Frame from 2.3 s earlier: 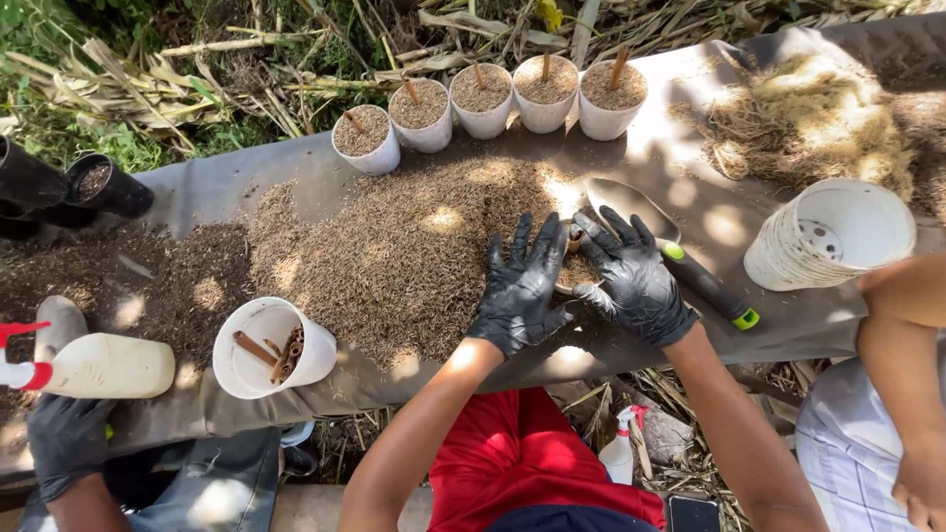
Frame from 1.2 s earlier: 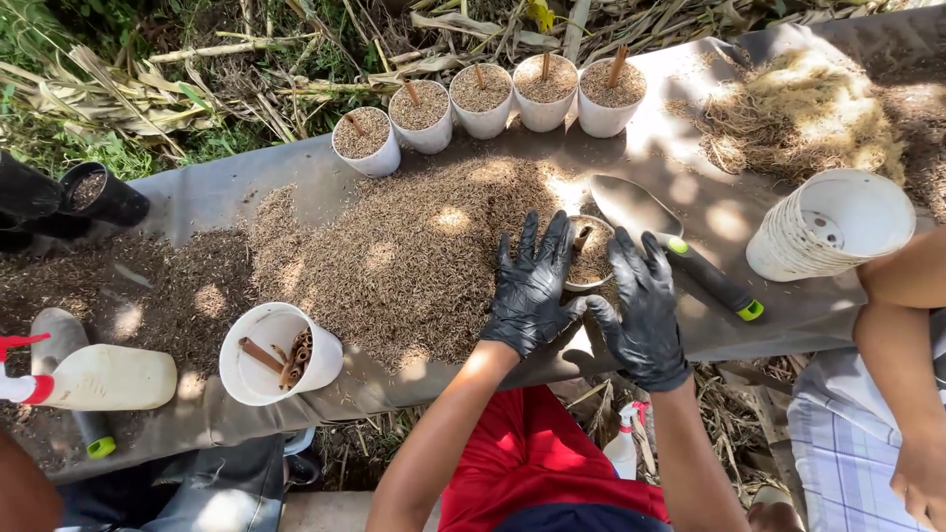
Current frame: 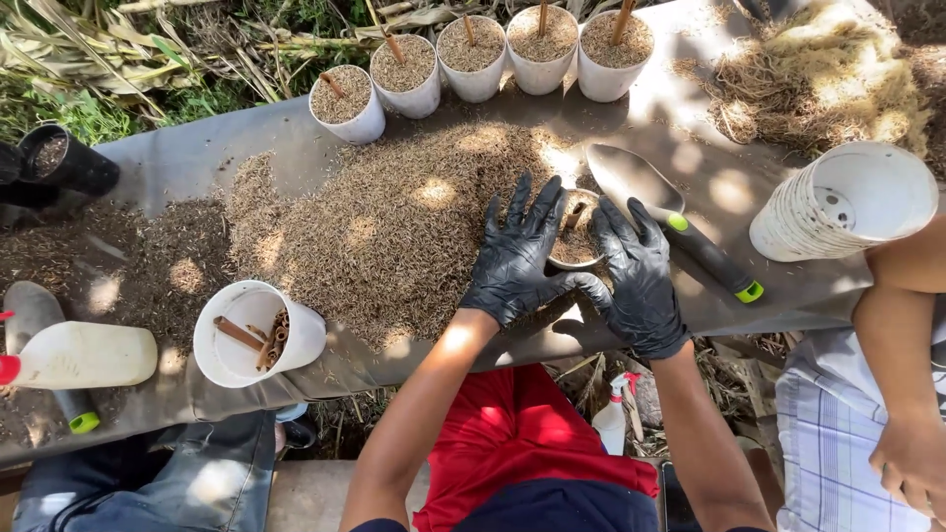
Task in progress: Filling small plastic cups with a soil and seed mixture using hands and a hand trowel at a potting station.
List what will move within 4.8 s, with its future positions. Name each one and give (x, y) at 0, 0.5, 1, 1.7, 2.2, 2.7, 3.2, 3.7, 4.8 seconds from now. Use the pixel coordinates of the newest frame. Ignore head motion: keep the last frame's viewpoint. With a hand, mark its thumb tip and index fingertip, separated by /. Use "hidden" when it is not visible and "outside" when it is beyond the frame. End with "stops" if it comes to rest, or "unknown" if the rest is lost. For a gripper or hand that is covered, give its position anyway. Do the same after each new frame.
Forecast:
white plastic cup of soil mix with a cinnamon stick: (575, 231) (575, 231) (584, 231) (464, 247) (527, 232) (579, 219) (573, 218) (584, 219) (583, 218)
hand trowel with black and green handle: (674, 220) (674, 220) (674, 220) (590, 198) (669, 226) (698, 231) (699, 234) (704, 224) (698, 215)
left hand: (579, 282)/(567, 191) (584, 281)/(573, 198) (598, 278)/(553, 179) (503, 277)/(403, 197) (551, 258)/(475, 176) (607, 240)/(533, 174) (594, 246)/(545, 176) (602, 254)/(554, 180) (598, 247)/(558, 179)
right hand: (566, 281)/(591, 221) (581, 263)/(602, 204) (672, 257)/(710, 208) (609, 203)/(608, 206) (684, 253)/(690, 231) (719, 252)/(718, 218) (719, 254)/(713, 228) (720, 240)/(726, 218) (732, 231)/(700, 205)

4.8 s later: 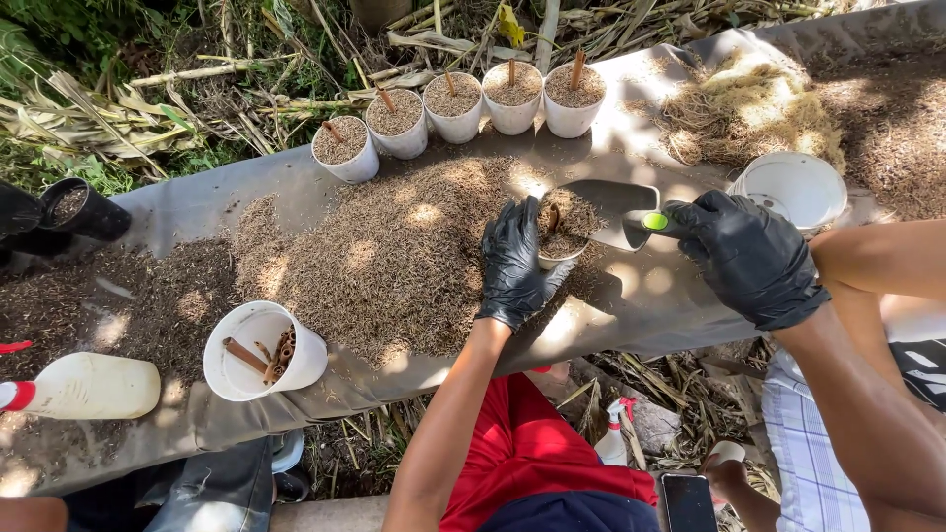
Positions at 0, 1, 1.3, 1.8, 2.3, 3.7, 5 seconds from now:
left hand: (572, 258)/(533, 200) (562, 259)/(533, 202) (570, 261)/(534, 201) (568, 256)/(532, 200) (578, 267)/(531, 198) (574, 280)/(538, 203) (567, 279)/(537, 207)
right hand: (681, 231)/(651, 211) (694, 226)/(670, 206) (686, 221)/(666, 205) (677, 207)/(661, 194) (698, 215)/(674, 195) (681, 243)/(670, 221) (648, 237)/(656, 220)

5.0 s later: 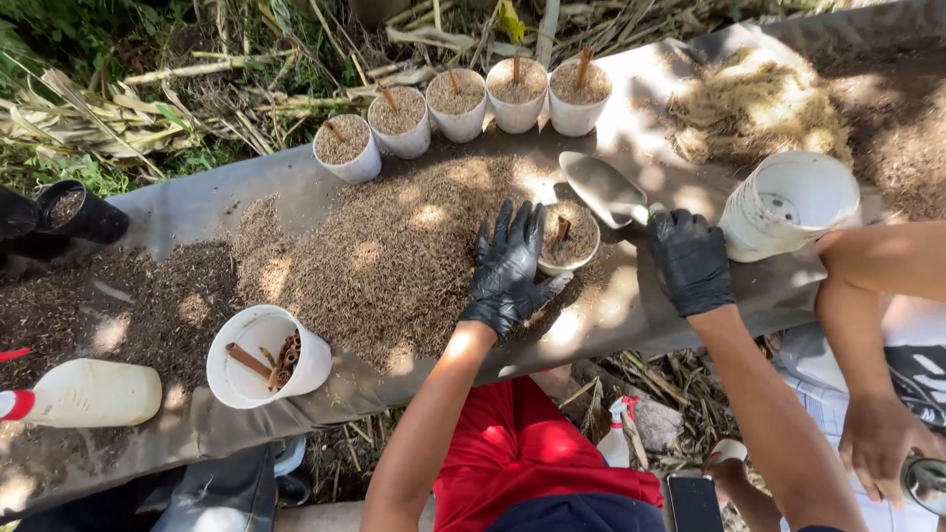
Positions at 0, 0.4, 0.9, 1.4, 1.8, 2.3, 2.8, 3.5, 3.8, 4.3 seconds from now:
left hand: (574, 278)/(544, 204) (577, 290)/(551, 198) (577, 284)/(540, 195) (570, 290)/(549, 202) (560, 288)/(558, 211) (565, 303)/(557, 225) (569, 324)/(554, 229) (574, 288)/(567, 233) (581, 295)/(571, 237) (576, 310)/(556, 224)
right hand: (655, 234)/(663, 217) (578, 240)/(573, 193) (578, 258)/(572, 201) (573, 272)/(564, 206) (573, 270)/(570, 202) (569, 257)/(565, 198) (558, 282)/(573, 208) (562, 282)/(572, 220) (575, 277)/(581, 234) (573, 282)/(581, 222)

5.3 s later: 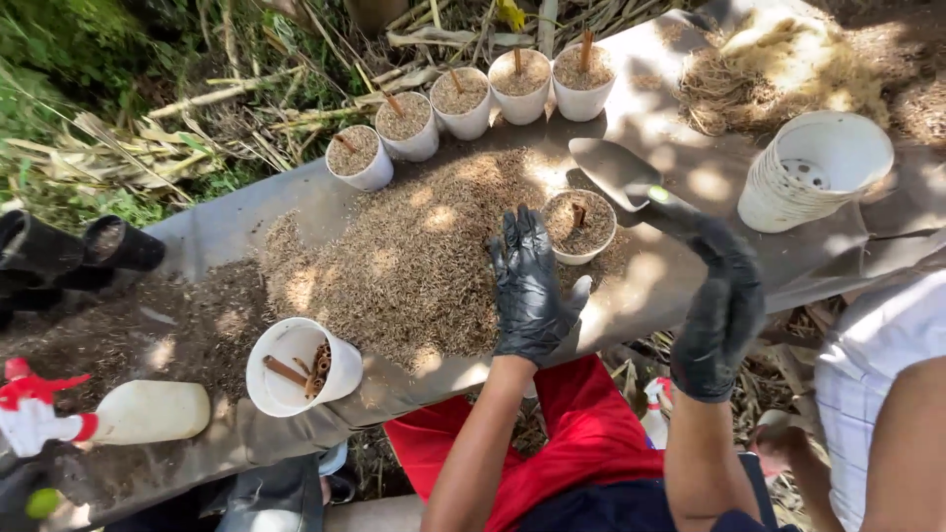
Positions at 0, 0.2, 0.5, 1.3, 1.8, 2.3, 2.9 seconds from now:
left hand: (591, 290)/(539, 220) (591, 250)/(539, 195) (596, 272)/(556, 187) (594, 275)/(556, 200) (589, 283)/(554, 212) (593, 277)/(547, 190) (587, 272)/(559, 197)
right hand: (714, 284)/(707, 222) (652, 310)/(658, 249) (600, 278)/(618, 225) (592, 266)/(569, 171) (593, 254)/(589, 192) (585, 250)/(579, 187) (589, 258)/(593, 183)

